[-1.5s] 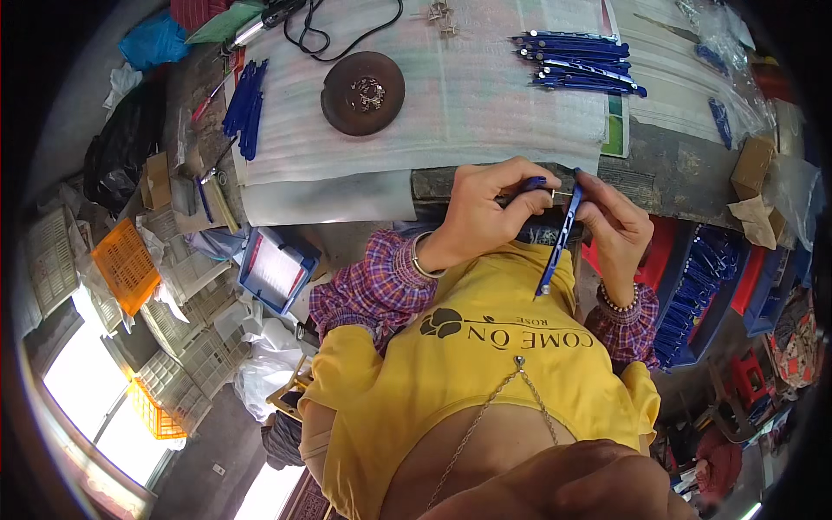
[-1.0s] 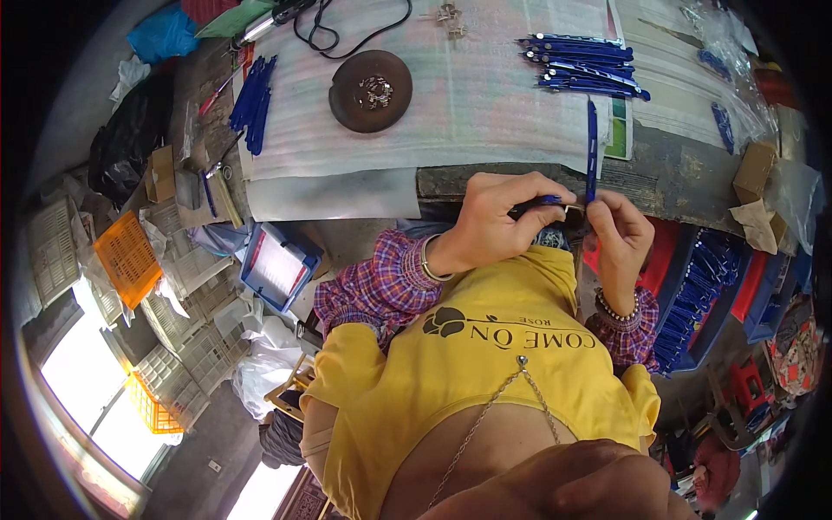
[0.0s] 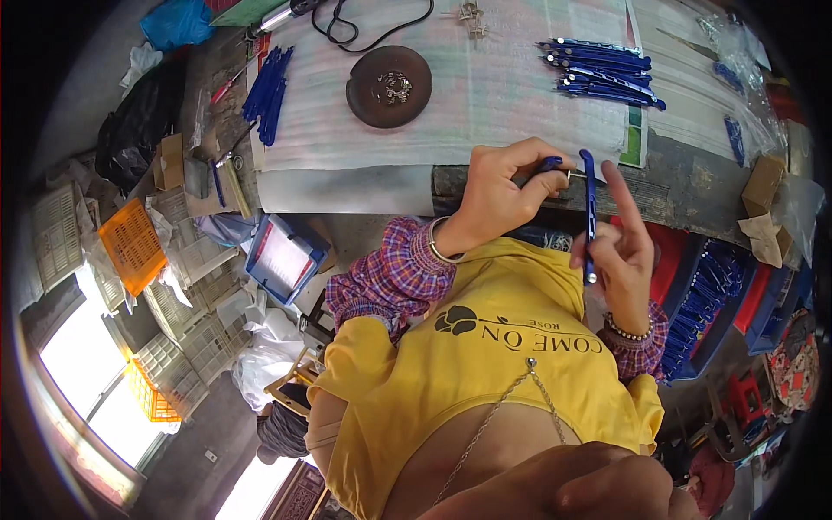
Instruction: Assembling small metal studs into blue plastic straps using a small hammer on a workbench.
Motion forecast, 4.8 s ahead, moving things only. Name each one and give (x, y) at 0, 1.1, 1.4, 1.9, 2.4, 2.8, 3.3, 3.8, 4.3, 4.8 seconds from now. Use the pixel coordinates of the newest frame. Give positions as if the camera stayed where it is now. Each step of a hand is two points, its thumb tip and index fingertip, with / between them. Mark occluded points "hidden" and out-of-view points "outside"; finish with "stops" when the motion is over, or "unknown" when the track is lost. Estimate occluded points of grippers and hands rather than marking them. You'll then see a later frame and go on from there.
blue plastic strap: (590, 214) (582, 178) (597, 160) (548, 162) (487, 156) (360, 167) (365, 168) (372, 168) (367, 168) (335, 172)
blue plastic strap: (547, 165) (527, 152) (542, 150) (486, 160) (425, 171) (364, 191) (367, 190) (373, 189) (368, 187) (338, 189)
left hand: (555, 173)/(563, 162) (543, 179)/(556, 156) (557, 170)/(568, 132) (508, 179)/(505, 149) (443, 174)/(433, 142) (349, 190)/(341, 175) (356, 204)/(343, 194) (356, 205)/(347, 195) (351, 200)/(339, 195) (322, 205)/(313, 203)
right hand: (590, 234)/(602, 174) (590, 179)/(578, 137) (574, 198)/(563, 192) (528, 196)/(517, 196) (479, 200)/(476, 201) (401, 179)/(395, 165) (415, 183)/(400, 174) (424, 184)/(407, 174) (412, 183)/(398, 175) (373, 186)/(364, 178)

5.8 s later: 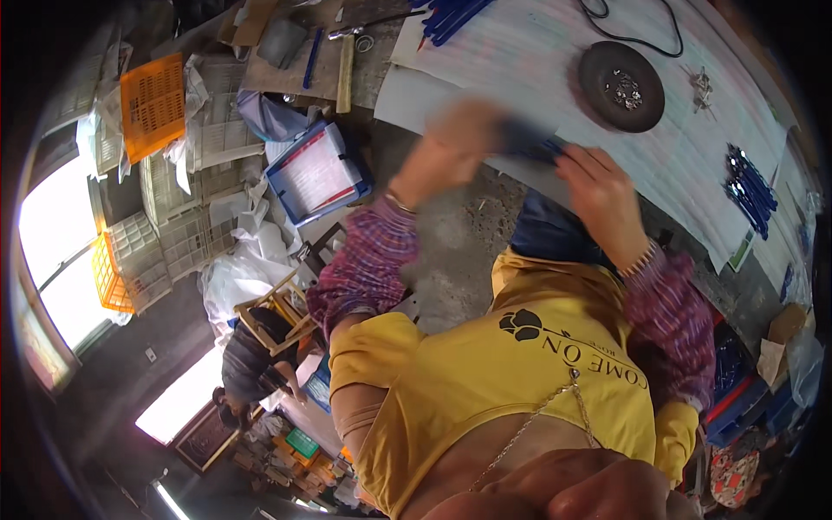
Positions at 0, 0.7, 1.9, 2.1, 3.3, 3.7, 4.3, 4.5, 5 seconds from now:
blue plastic strap: (533, 138) (500, 127) (544, 144) (508, 129) (519, 131) (547, 146) (544, 146) (543, 145) (522, 140)
blue plastic strap: (526, 152) (494, 143) (539, 159) (504, 144) (515, 143) (543, 156) (540, 155) (539, 154) (519, 149)
left hand: (485, 152)/(487, 143) (459, 145)/(458, 136) (503, 161)/(504, 152) (469, 146)/(471, 133) (481, 147)/(480, 140) (502, 153)/(503, 148) (503, 156)/(502, 150) (502, 152)/(503, 143) (479, 147)/(482, 143)
right hand: (570, 177)/(564, 164) (549, 160)/(541, 148) (587, 183)/(580, 167) (554, 164)/(544, 151) (562, 163)/(556, 150) (590, 180)/(586, 167) (585, 174)/(583, 163) (584, 179)/(580, 166) (560, 171)/(558, 162)

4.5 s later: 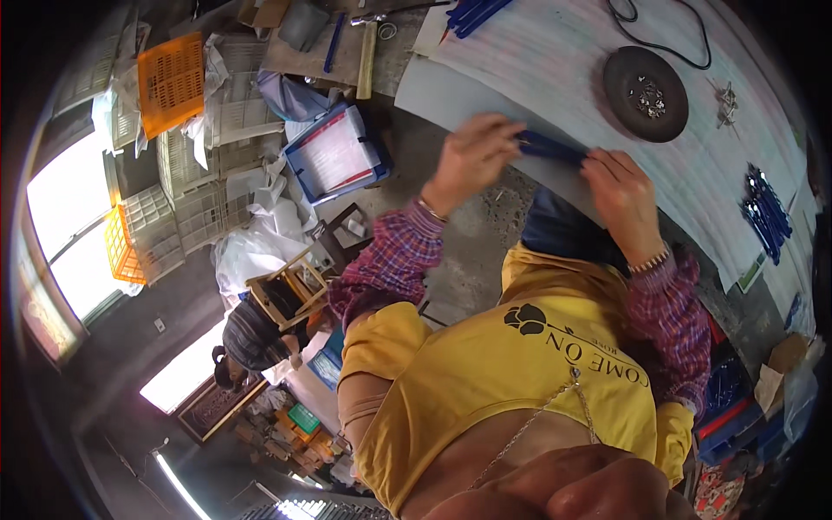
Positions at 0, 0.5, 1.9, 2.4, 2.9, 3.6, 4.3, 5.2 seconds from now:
blue plastic strap: (553, 144) (531, 139) (587, 169) (576, 165) (575, 161) (608, 195) (698, 187) (679, 191)
blue plastic strap: (549, 153) (529, 148) (584, 175) (573, 171) (572, 167) (599, 192) (693, 180) (672, 186)
left hand: (511, 149)/(512, 141) (488, 144)/(491, 140) (545, 166)/(549, 163) (531, 158)/(538, 154) (529, 163)/(539, 148) (613, 165)/(625, 155) (636, 169)/(645, 157) (637, 178)/(647, 161)
right hand: (593, 180)/(589, 167) (569, 171)/(567, 162) (623, 201)/(623, 190) (611, 194)/(611, 185) (612, 193)/(613, 184) (594, 228)/(590, 202) (689, 195)/(679, 174) (669, 202)/(659, 181)

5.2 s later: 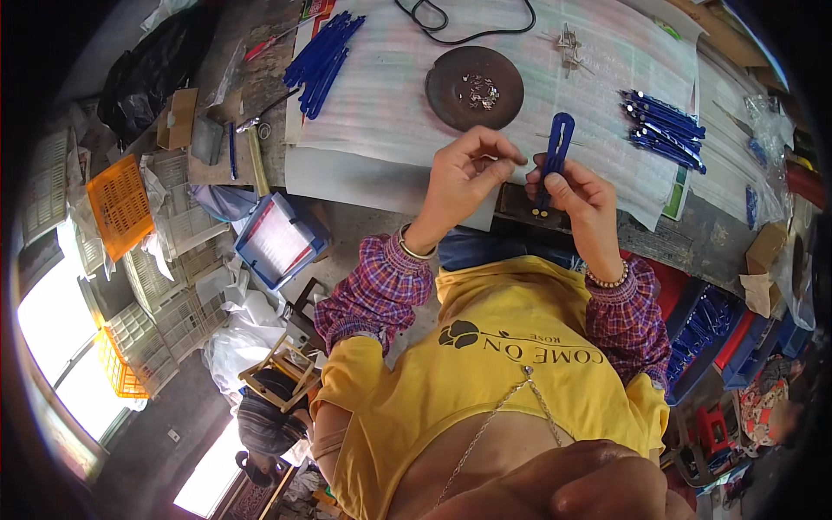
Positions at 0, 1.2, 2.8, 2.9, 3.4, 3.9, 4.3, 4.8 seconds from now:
blue plastic strap: (558, 161) (528, 194) (531, 196) (531, 195) (530, 196) (530, 197) (528, 200) (581, 241)
blue plastic strap: (549, 160) (519, 195) (520, 197) (521, 197) (519, 197) (520, 199) (518, 202) (573, 240)
small metal stud: hidden hidden hidden hidden hidden (467, 127) (464, 134) (534, 167)
left hand: (511, 169)/(514, 148) (534, 175)/(527, 140) (454, 128)/(457, 122) (452, 128)/(454, 122) (463, 120)/(464, 112) (457, 126)/(461, 110) (453, 132)/(457, 120) (525, 164)/(528, 152)
right hand: (550, 177)/(536, 161) (524, 208)/(514, 213) (525, 208)/(511, 203) (525, 209)/(512, 204) (523, 209)/(512, 204) (523, 212)/(511, 205) (522, 214)/(510, 207) (576, 256)/(565, 241)

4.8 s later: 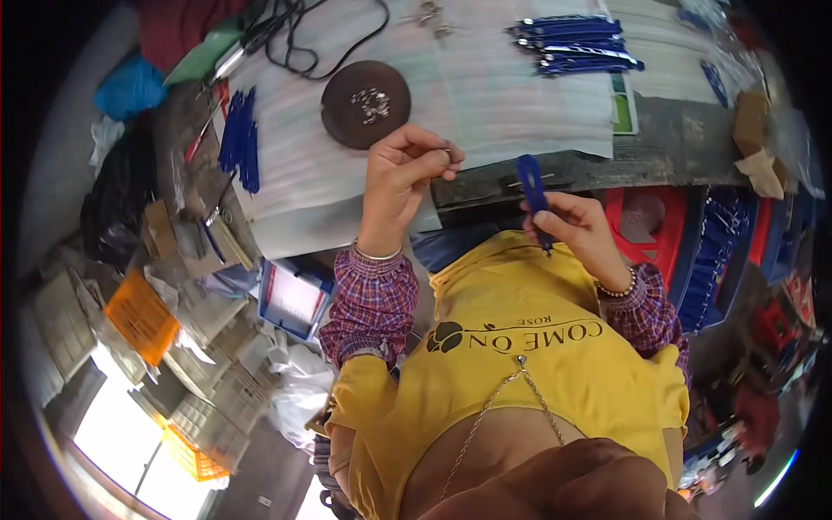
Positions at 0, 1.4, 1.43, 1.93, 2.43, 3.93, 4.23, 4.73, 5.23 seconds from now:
blue plastic strap: (539, 201) (623, 213) (623, 213) (622, 215) (623, 214) (627, 205) (637, 211) (623, 208) (621, 209)
blue plastic strap: (530, 204) (617, 213) (617, 213) (617, 214) (616, 214) (621, 204) (631, 210) (617, 205) (615, 208)
small hammer with wooden handle: (227, 239) (227, 239) (227, 239) (227, 239) (227, 239) (227, 239) (227, 239) (218, 230) (368, 102)
left hand: (439, 155)/(437, 143) (621, 174)/(626, 171) (620, 174)/(626, 170) (624, 178)/(629, 175) (621, 177)/(627, 173) (637, 165)/(640, 157) (295, 145)/(284, 128) (222, 227)/(213, 228) (359, 133)/(350, 106)
right hand: (539, 219)/(524, 208) (613, 221)/(601, 211) (613, 221)/(600, 211) (610, 222)/(601, 213) (612, 221)/(601, 213) (626, 212)/(615, 204) (633, 216)/(623, 208) (618, 213)/(608, 203) (617, 214)/(606, 204)

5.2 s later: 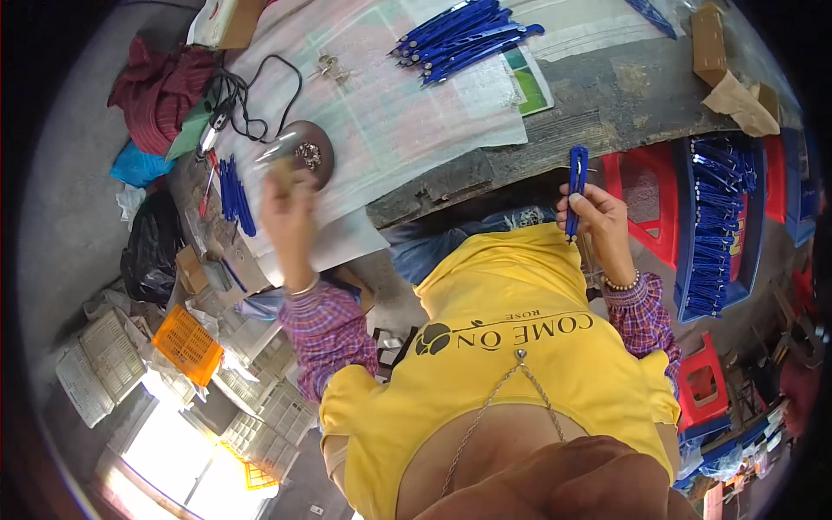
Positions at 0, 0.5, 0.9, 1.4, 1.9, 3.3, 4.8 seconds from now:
small hammer with wooden handle: (279, 169) (577, 129) (581, 127) (571, 126) (558, 146) (599, 159) (518, 127)
left hand: (303, 183)/(292, 162) (568, 148)/(566, 134) (574, 148)/(559, 140) (566, 148)/(564, 134) (529, 172)/(559, 123) (546, 173)/(606, 128) (554, 153)/(545, 98)

